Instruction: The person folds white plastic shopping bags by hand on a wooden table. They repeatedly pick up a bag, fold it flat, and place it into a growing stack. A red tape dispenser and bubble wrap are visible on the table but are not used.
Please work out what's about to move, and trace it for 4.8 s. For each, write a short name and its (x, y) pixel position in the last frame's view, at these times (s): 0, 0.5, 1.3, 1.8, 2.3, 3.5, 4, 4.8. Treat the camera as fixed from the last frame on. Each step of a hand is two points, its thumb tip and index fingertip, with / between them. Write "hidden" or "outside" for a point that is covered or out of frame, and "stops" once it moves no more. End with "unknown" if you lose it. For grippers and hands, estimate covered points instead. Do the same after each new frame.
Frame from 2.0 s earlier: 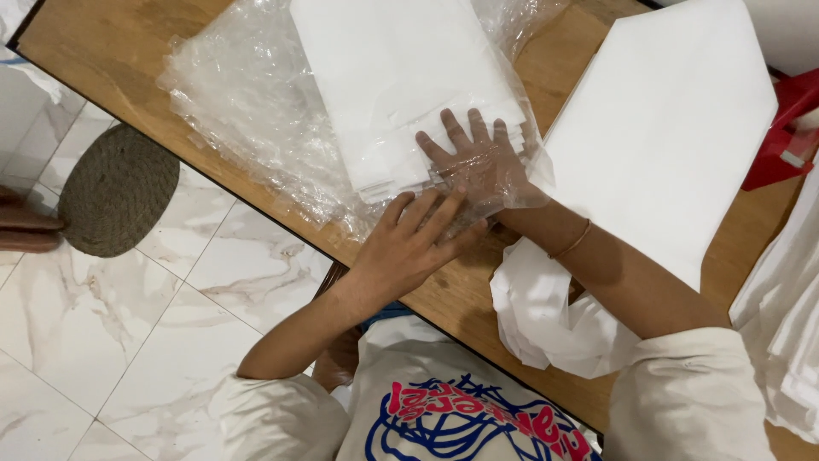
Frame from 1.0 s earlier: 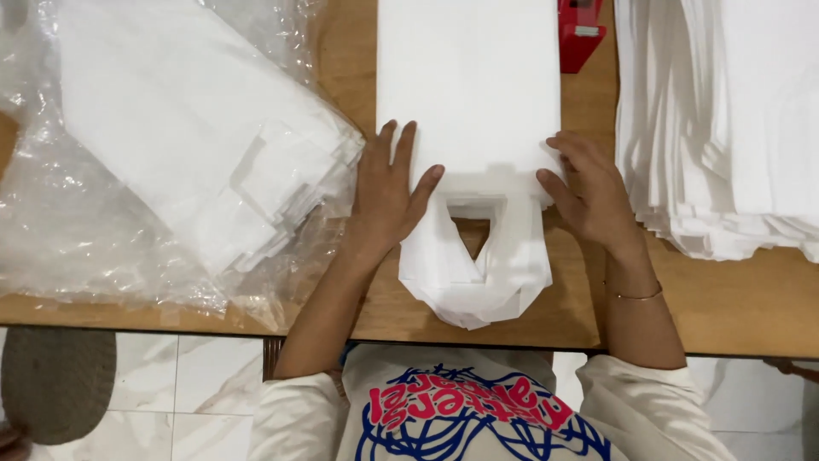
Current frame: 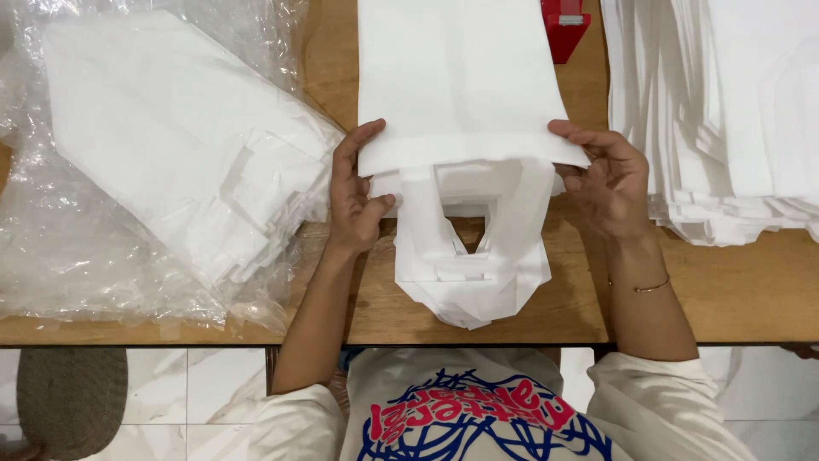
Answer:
bunch of white shopping bags: (461, 70) (473, 84) (571, 86) (463, 94) (453, 79) (444, 73) (441, 83) (499, 97)
left hand: (392, 191)/(366, 127) (441, 209)/(383, 148) (515, 184)/(501, 171) (481, 182)/(507, 165) (545, 183)/(537, 106) (554, 140)/(584, 63) (532, 124)/(504, 83) (483, 76)/(500, 92)
right hand: (566, 171)/(571, 139) (546, 176)/(582, 153) (595, 146)/(623, 152) (598, 108)/(595, 110) (597, 105)/(604, 67) (555, 126)/(552, 101) (563, 116)/(567, 110) (565, 104)/(570, 89)

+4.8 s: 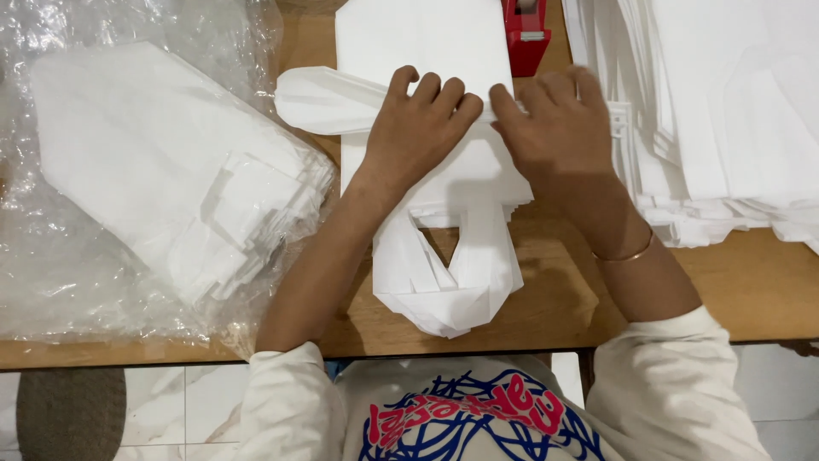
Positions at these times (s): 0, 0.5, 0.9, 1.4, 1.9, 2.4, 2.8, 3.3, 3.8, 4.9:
bunch of white shopping bags: (454, 113) (407, 96) (424, 195) (402, 323) (186, 199) (185, 208) (173, 200) (173, 169) stops
clear plastic packing sleeve: (186, 179) (186, 179) (186, 179) (203, 192) (176, 206) (180, 202) (172, 202) (150, 194) (144, 197) (169, 164)
left hand: (434, 94)/(451, 109) (308, 89)/(329, 106) (305, 307)/(295, 288) (156, 264)/(166, 203) (199, 277)/(197, 240) (233, 281)/(236, 251) (230, 285)/(233, 255) (243, 287)/(242, 277) (264, 294)/(264, 283) (368, 172)/(356, 148)
right hand: (516, 117)/(518, 103) (458, 102)/(477, 90) (437, 187)/(451, 165) (427, 325)/(403, 283) (115, 202)/(173, 200) (299, 278)/(259, 233) (283, 262)/(278, 237) (282, 238)/(222, 200) (277, 246)/(231, 217) (504, 174)/(514, 153)

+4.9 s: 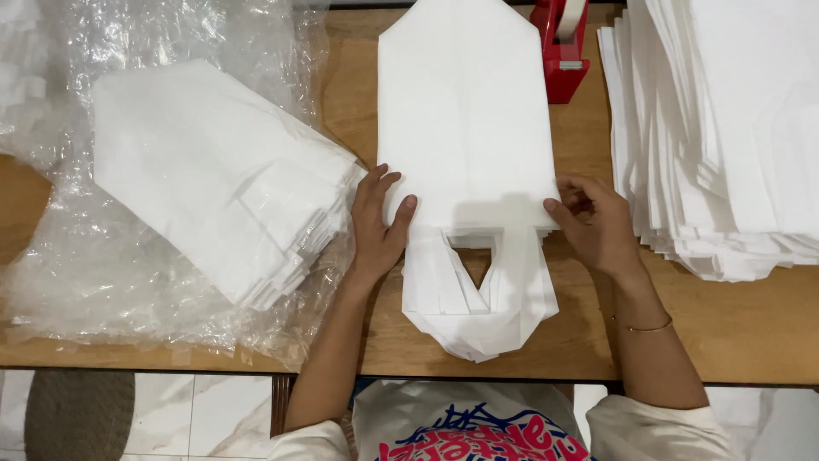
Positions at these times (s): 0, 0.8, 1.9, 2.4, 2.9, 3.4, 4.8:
bunch of white shopping bags: (466, 122) (466, 122) (478, 117) (504, 136) (510, 96) (505, 121) (510, 98)
left hand: (411, 193)/(399, 169) (424, 204)/(406, 177) (409, 232)/(414, 185) (417, 163)/(412, 146) (438, 108)/(439, 96) (454, 128)/(434, 111) (521, 174)/(544, 109)
right hand: (546, 202)/(555, 182) (566, 209)/(568, 179) (604, 202)/(604, 190) (630, 115)/(644, 117) (591, 120)/(631, 83) (585, 124)/(592, 119) (615, 93)/(656, 13)

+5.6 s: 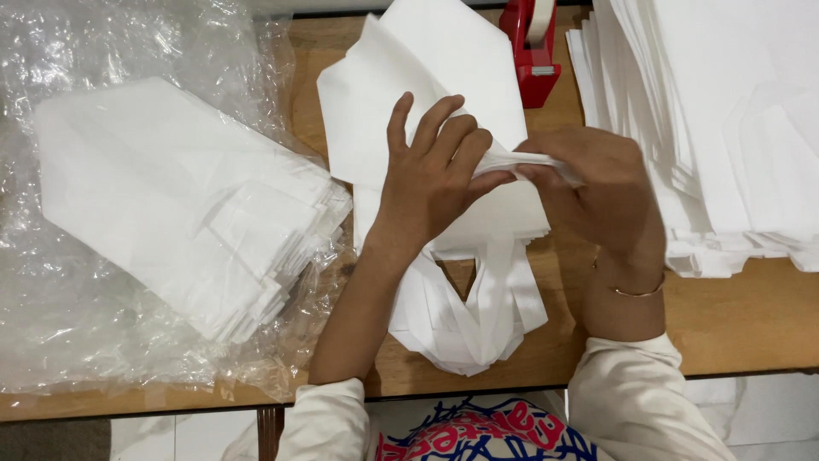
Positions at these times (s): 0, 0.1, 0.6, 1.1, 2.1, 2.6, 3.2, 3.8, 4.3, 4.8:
bunch of white shopping bags: (467, 141) (476, 146) (535, 130) (507, 161) (473, 320) (373, 339) (335, 307) (214, 250) (191, 238) (183, 218)
clear plastic packing sleeve: (196, 211) (196, 211) (196, 211) (196, 211) (196, 211) (198, 213) (193, 215) (206, 236) (213, 226) (196, 226)
left hand: (517, 164)/(476, 144) (511, 163)/(468, 140) (457, 134)/(434, 146) (435, 153)/(466, 164) (236, 329)/(258, 295) (173, 309)/(206, 251) (175, 292)/(182, 243) (252, 339)/(247, 298) (274, 334)/(275, 306) (279, 353)/(278, 330)
right hand: (527, 162)/(526, 149) (568, 150)/(570, 138) (681, 114)/(754, 81) (551, 140)/(540, 164) (530, 325)/(506, 263) (422, 337)/(359, 303) (407, 324)/(328, 293) (222, 261)/(220, 211) (330, 316)/(311, 295) (296, 282)/(229, 255)

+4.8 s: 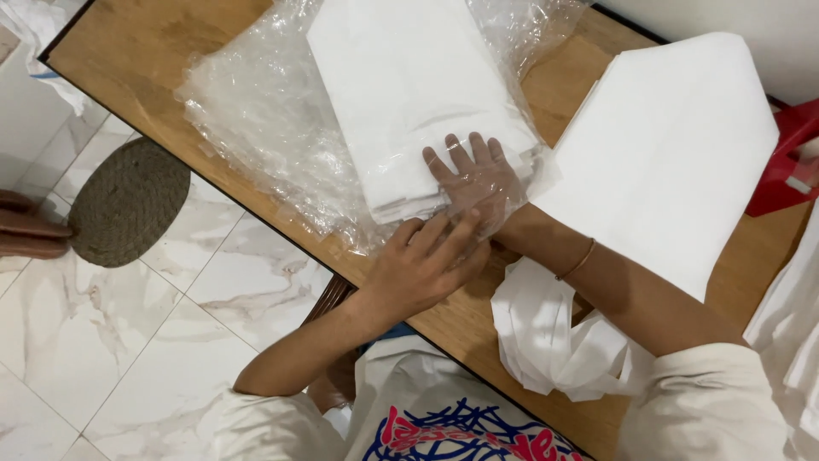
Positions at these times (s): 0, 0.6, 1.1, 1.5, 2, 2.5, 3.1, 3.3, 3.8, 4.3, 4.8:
bunch of white shopping bags: (663, 160) (663, 160) (663, 160) (663, 160) (663, 160) (669, 170) (713, 186) (754, 187) (762, 189) (725, 171) (815, 185)
left hand: (481, 253)/(486, 236) (556, 332)/(568, 333) (643, 228)/(633, 184) (620, 224)/(608, 187) (623, 235)/(623, 207) (604, 227)/(625, 208) (675, 197)/(699, 188) (735, 169)/(754, 157) (771, 202)/(802, 172) (752, 182)/(726, 167) (784, 307)/outside
right hand: (452, 213)/(426, 154) (517, 278)/(502, 243) (707, 275)/(725, 260) (706, 283)/(727, 272) (722, 283)/(755, 266) (736, 290)/(760, 271) (772, 313)/outside outside outside outside outside

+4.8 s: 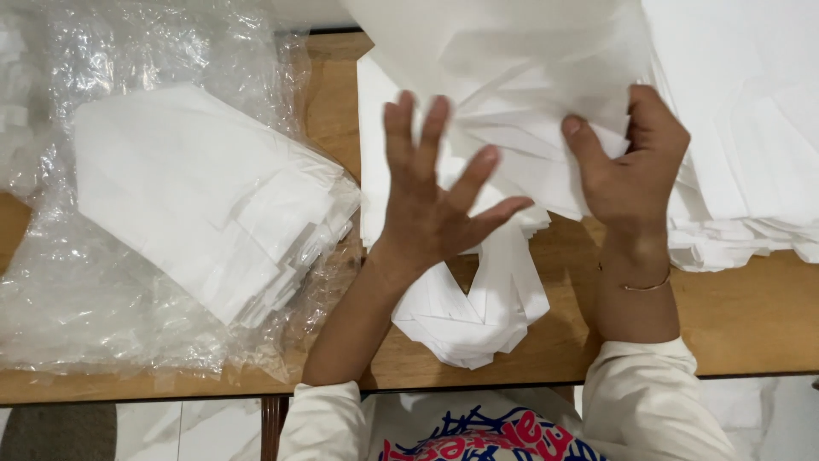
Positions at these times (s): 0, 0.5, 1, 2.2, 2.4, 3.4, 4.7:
bunch of white shopping bags: (525, 83) (459, 102) (441, 108) (518, 114) (500, 140) (486, 148) (237, 219)
clear plastic packing sleeve: (221, 207) (221, 207) (221, 207) (221, 207) (221, 207) (221, 207) (209, 223)
left hand: (541, 197)/(492, 158) (474, 174)/(510, 151) (522, 185)/(492, 135) (452, 125)/(422, 133) (454, 127)/(443, 141) (383, 241)/(386, 237) (236, 275)/(239, 246)
right hand: (572, 114)/(589, 107) (557, 75)/(557, 64) (527, 124)/(512, 97) (619, 102)/(715, 26) (512, 155)/(548, 98) (515, 159)/(532, 146) (240, 227)/(206, 194)

